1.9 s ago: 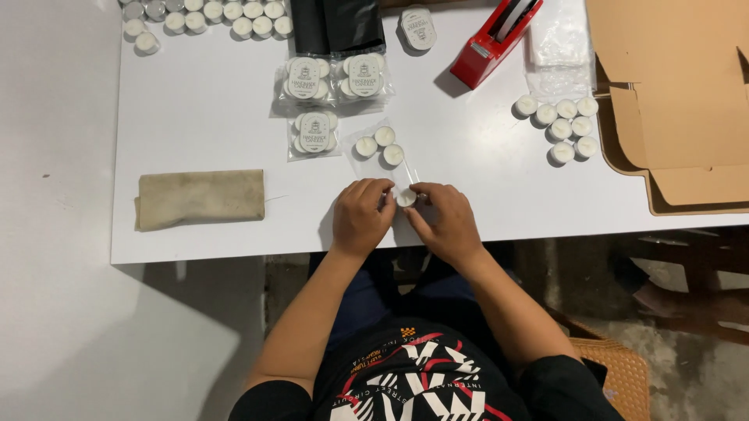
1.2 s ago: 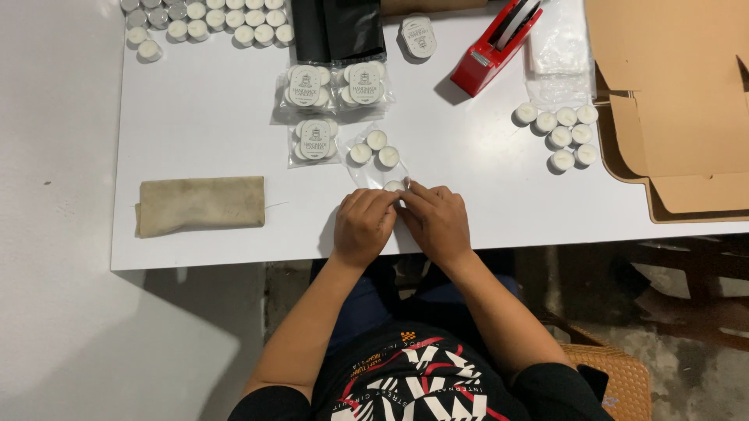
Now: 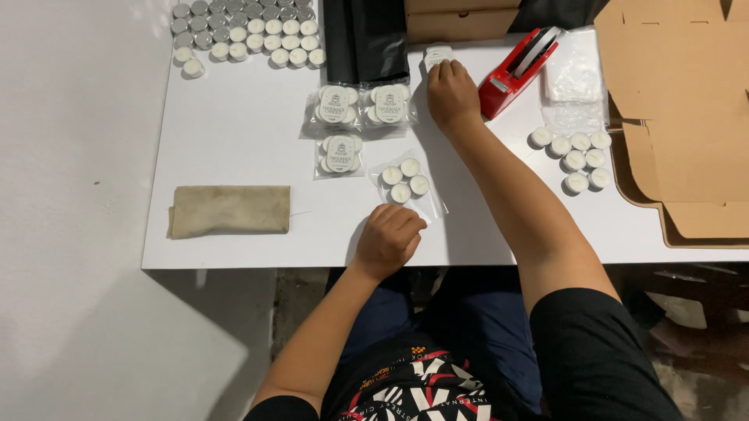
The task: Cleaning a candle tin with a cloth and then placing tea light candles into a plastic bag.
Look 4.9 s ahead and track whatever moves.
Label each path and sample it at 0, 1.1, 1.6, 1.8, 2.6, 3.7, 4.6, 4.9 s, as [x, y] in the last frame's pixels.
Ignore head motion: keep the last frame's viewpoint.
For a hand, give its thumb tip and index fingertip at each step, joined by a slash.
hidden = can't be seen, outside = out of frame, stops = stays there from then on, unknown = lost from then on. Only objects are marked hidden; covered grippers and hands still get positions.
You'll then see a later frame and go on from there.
clear plastic bag of tea lights: [407, 187] [403, 187] [403, 186] [403, 186] [401, 186] [418, 222] [419, 222] [418, 230]
white printed label card: [439, 58] [447, 217] [428, 220] [426, 215] [407, 190] hidden hidden hidden
left hand: [409, 227]/[419, 228] [404, 219]/[413, 220] [407, 216]/[417, 211] [408, 216]/[417, 211] [408, 221]/[419, 222] [399, 219]/[399, 220] [409, 209]/[401, 185] [400, 212]/[405, 204]
right hand: [442, 81]/[439, 70] [452, 218]/[460, 200] [429, 216]/[434, 214] [423, 235]/[423, 207] [428, 211]/[423, 191] [435, 246]/[440, 213] [442, 198]/[438, 191] [444, 211]/[438, 201]

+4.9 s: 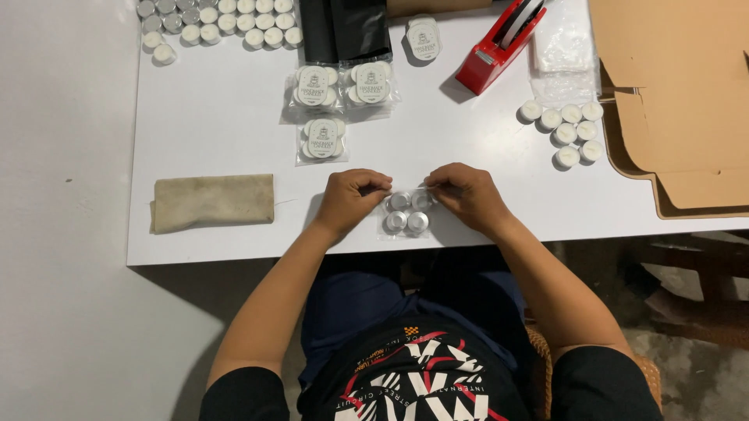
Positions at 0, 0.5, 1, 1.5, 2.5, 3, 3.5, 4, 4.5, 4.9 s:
left hand: [388, 193]/[392, 185] [384, 199]/[389, 199] [411, 229]/[408, 204] [408, 225]/[405, 207] [406, 226]/[404, 208] [407, 226]/[404, 208] [406, 223]/[400, 208] [392, 221]/[390, 216] [404, 224]/[392, 212] [400, 228]/[387, 204]
right hand: [433, 191]/[426, 181] [426, 206]/[425, 201] [427, 201]/[428, 200] [496, 46]/[495, 62] [475, 59]/[472, 75] [466, 74]/[475, 91] [412, 194]/[411, 195] [406, 196]/[414, 182] [413, 237]/[425, 190] [409, 220]/[417, 187]

